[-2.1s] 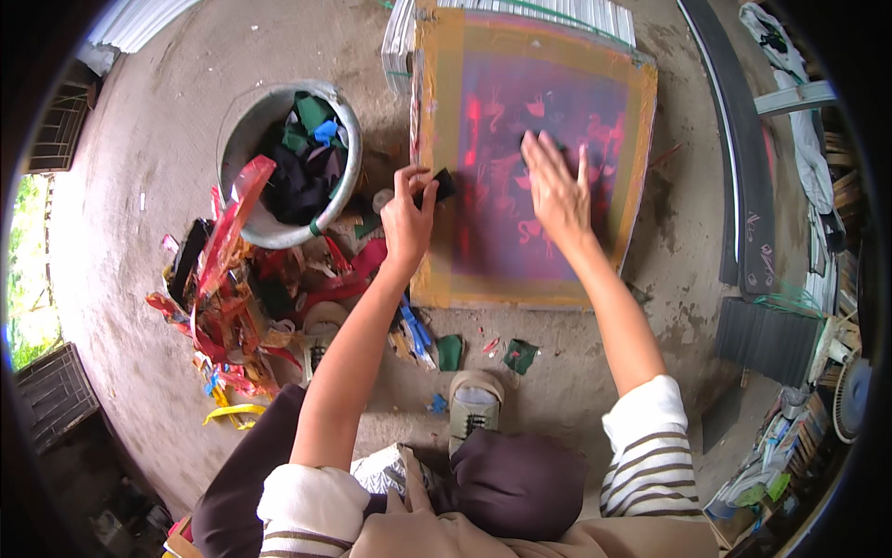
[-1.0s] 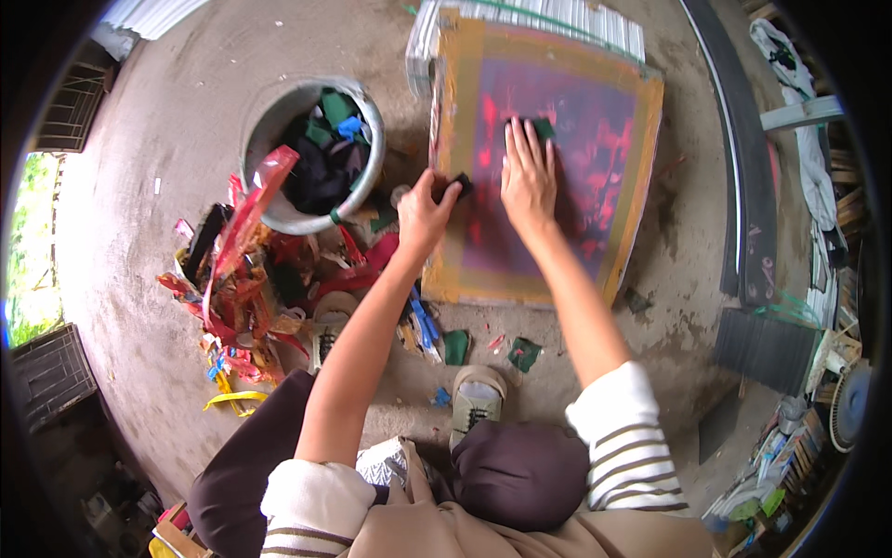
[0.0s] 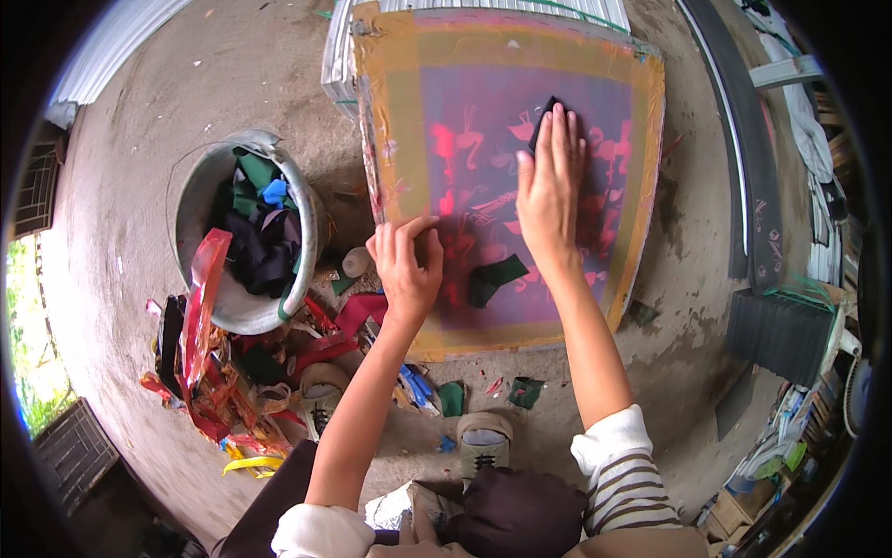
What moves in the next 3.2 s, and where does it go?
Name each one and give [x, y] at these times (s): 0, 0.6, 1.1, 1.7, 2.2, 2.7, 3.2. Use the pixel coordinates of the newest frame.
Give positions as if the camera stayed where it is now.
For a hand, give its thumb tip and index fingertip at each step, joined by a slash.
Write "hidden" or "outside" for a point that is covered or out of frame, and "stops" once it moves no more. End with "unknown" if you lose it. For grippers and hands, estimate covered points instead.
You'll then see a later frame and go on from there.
black cloth scrap: [548, 123] [539, 106] [494, 159] [487, 93] [474, 132] [445, 147] [487, 226]
left hand: [427, 231]/[424, 218] [434, 240]/[434, 230] [427, 248]/[424, 239] [432, 241]/[424, 228] [434, 236]/[426, 226] [417, 237]/[418, 224] [421, 226]/[423, 195]
right hand: [524, 150]/[552, 112] [539, 140]/[540, 101] [491, 190]/[497, 146] [467, 142]/[464, 102] [470, 153]/[460, 114] [461, 168]/[450, 125] [502, 243]/[496, 204]

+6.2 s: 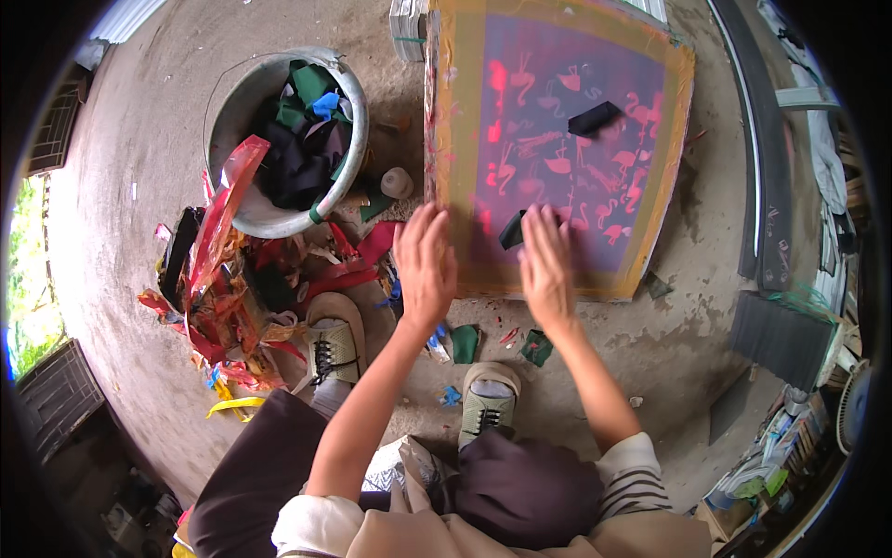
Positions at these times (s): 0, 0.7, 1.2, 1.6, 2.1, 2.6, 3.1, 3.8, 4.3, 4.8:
dark green cloth scrap: [519, 227] [467, 240] [529, 217] [528, 219] [558, 177] [490, 126] [499, 120] [509, 148] [498, 169] [538, 149]
small white plastic bottle: [396, 183] [388, 208] [485, 223] [504, 224] [445, 198] [399, 197] stops
left hand: [451, 245]/[441, 207] [401, 214]/[376, 202] [494, 239]/[472, 209] [508, 241]/[492, 212] [458, 211]/[436, 186] [410, 201]/[392, 178] [410, 208]/[388, 180] [450, 217]/[456, 182] stops
right hand: [527, 243]/[537, 206] [480, 255]/[469, 235] [538, 201]/[534, 184] [540, 207]/[531, 192] [573, 166]/[568, 152] [489, 163]/[491, 121] [495, 154]/[499, 115] [511, 180]/[511, 144] [512, 182]/[510, 146] [538, 178]/[546, 144]

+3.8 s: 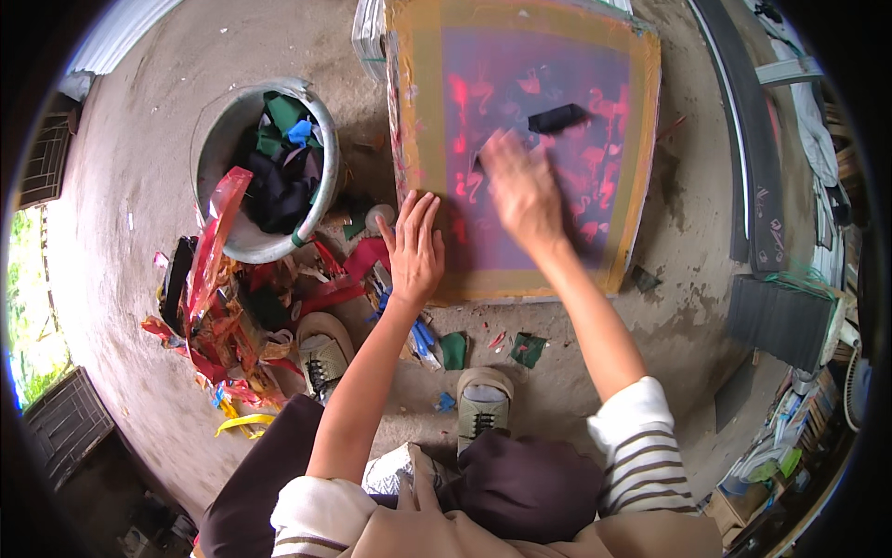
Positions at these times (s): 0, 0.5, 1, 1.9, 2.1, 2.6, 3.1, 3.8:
dark green cloth scrap: [482, 160] [473, 182] [511, 159] [525, 139] [499, 222] [513, 207] [512, 157] [587, 203]
black cloth scrap: [557, 119] [557, 119] [557, 119] [557, 119] [557, 119] [557, 119] [557, 119] [524, 150]
right hand: [487, 191]/[484, 156] [488, 193]/[483, 158] [514, 187]/[518, 152] [525, 175]/[527, 138] [516, 222]/[513, 187] [514, 220]/[511, 187] [511, 190]/[508, 153] [519, 188]/[528, 151]

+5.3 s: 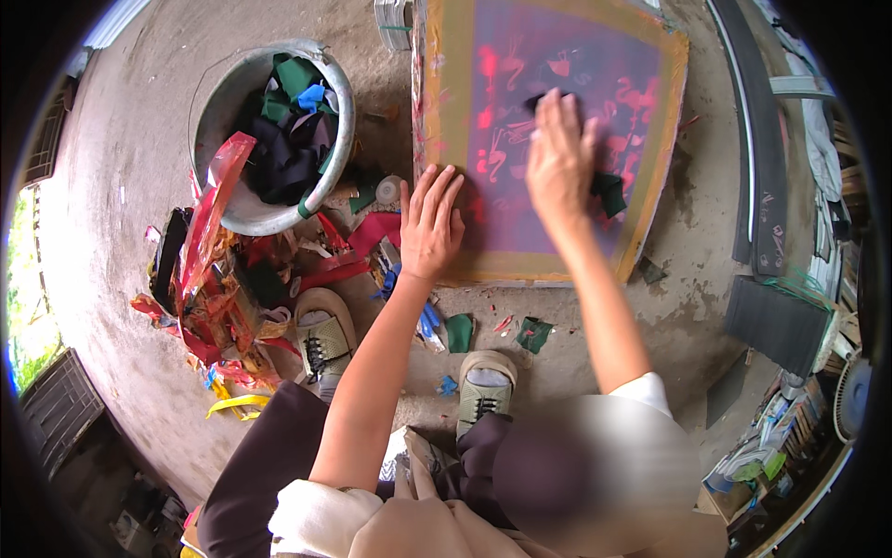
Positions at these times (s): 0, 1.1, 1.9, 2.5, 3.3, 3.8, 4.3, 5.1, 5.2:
dark green cloth scrap: [608, 194] [608, 194] [608, 194] [608, 194] [608, 194] [608, 194] [635, 170] [504, 212] [503, 212]
black cloth scrap: [551, 105] [485, 184] [558, 95] [546, 170] [531, 224] [570, 84] [489, 219] stops
left hand: [452, 213]/[460, 177] [447, 215]/[458, 180] [478, 226]/[480, 180] [472, 221]/[487, 185] [473, 228]/[484, 186] [469, 229]/[480, 186] [459, 232]/[474, 190] [412, 203]/[387, 175] [408, 205]/[388, 178]
right hand: [532, 140]/[532, 106] [489, 217]/[483, 184] [543, 131]/[555, 99] [534, 207]/[544, 173] [521, 249]/[528, 216] [544, 121]/[560, 89] [597, 182]/[618, 164] [508, 209]/[520, 181] [512, 209]/[523, 180]

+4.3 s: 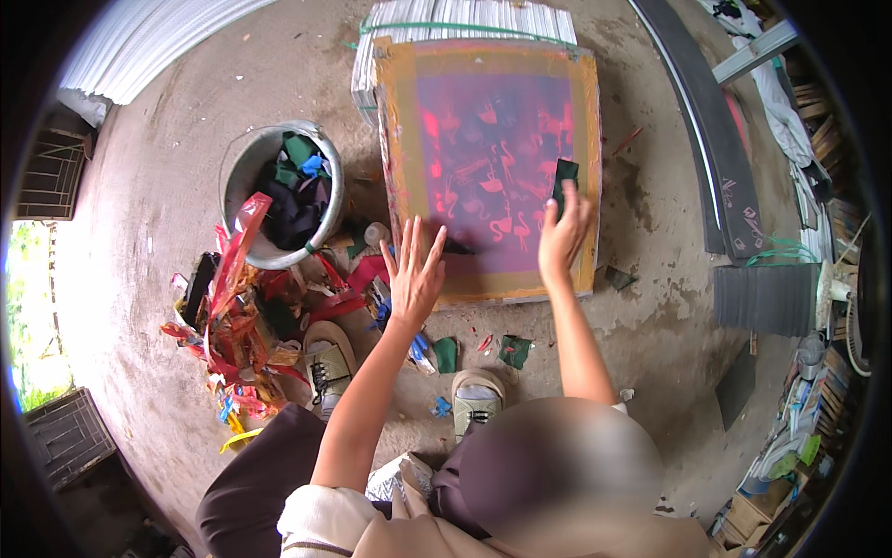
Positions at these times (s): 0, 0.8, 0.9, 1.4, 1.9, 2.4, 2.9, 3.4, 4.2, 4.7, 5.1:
dark green cloth scrap: [564, 184] [461, 237] [459, 237] [530, 235] [558, 224] [552, 220] [571, 185] [568, 132] [555, 208] [566, 162] [573, 159]
small white plastic bottle: [376, 236] [376, 236] [376, 240] [471, 230] [540, 222] [538, 225] [492, 208] [355, 235] stops
left hand: [436, 266]/[441, 228] [397, 248]/[375, 226] [394, 249]/[376, 228] [474, 247]/[463, 218] [534, 241]/[525, 215] [530, 244]/[522, 219] [492, 225]/[479, 201] [366, 232]/[349, 224] [379, 236]/[349, 221] [421, 231]/[413, 207] [425, 229]/[420, 206]
right hand: [544, 206]/[559, 186] [469, 239]/[477, 215] [472, 238]/[479, 214] [522, 232]/[527, 225] [552, 228]/[552, 213] [551, 230]/[555, 209] [574, 185]/[579, 165] [567, 169]/[565, 144] [547, 238]/[551, 210] [568, 168]/[567, 159] [568, 183]/[569, 165]

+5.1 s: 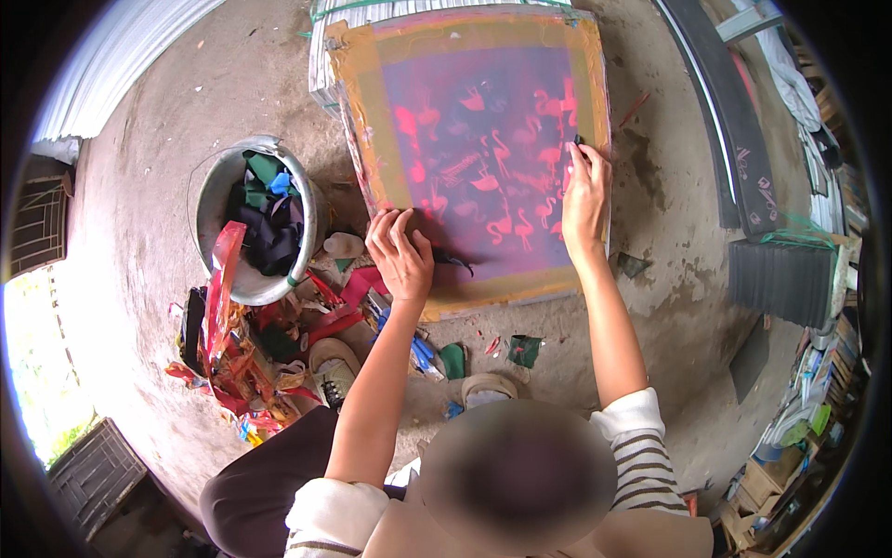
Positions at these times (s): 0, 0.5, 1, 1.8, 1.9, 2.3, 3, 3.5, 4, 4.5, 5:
dark green cloth scrap: [578, 144] hidden hidden [572, 170] [571, 170] [569, 160] hidden hidden [570, 111] [566, 101] [576, 88]
left hand: [415, 233]/[406, 209] [409, 234]/[402, 212] [412, 232]/[406, 210] [416, 237]/[414, 218] [415, 238]/[414, 219] [416, 232]/[414, 213] [422, 234]/[419, 218] [417, 236]/[414, 221] [425, 235]/[421, 223] stops
right hand: [573, 167]/[573, 147] [560, 205]/[556, 197] [565, 185]/[561, 180] [575, 199]/[567, 196] [571, 204]/[564, 201] [574, 146]/[565, 141] [580, 107]/[572, 100] [561, 126]/[555, 125] [572, 124]/[567, 118] [569, 110]/[562, 108] [584, 96]/[578, 94]

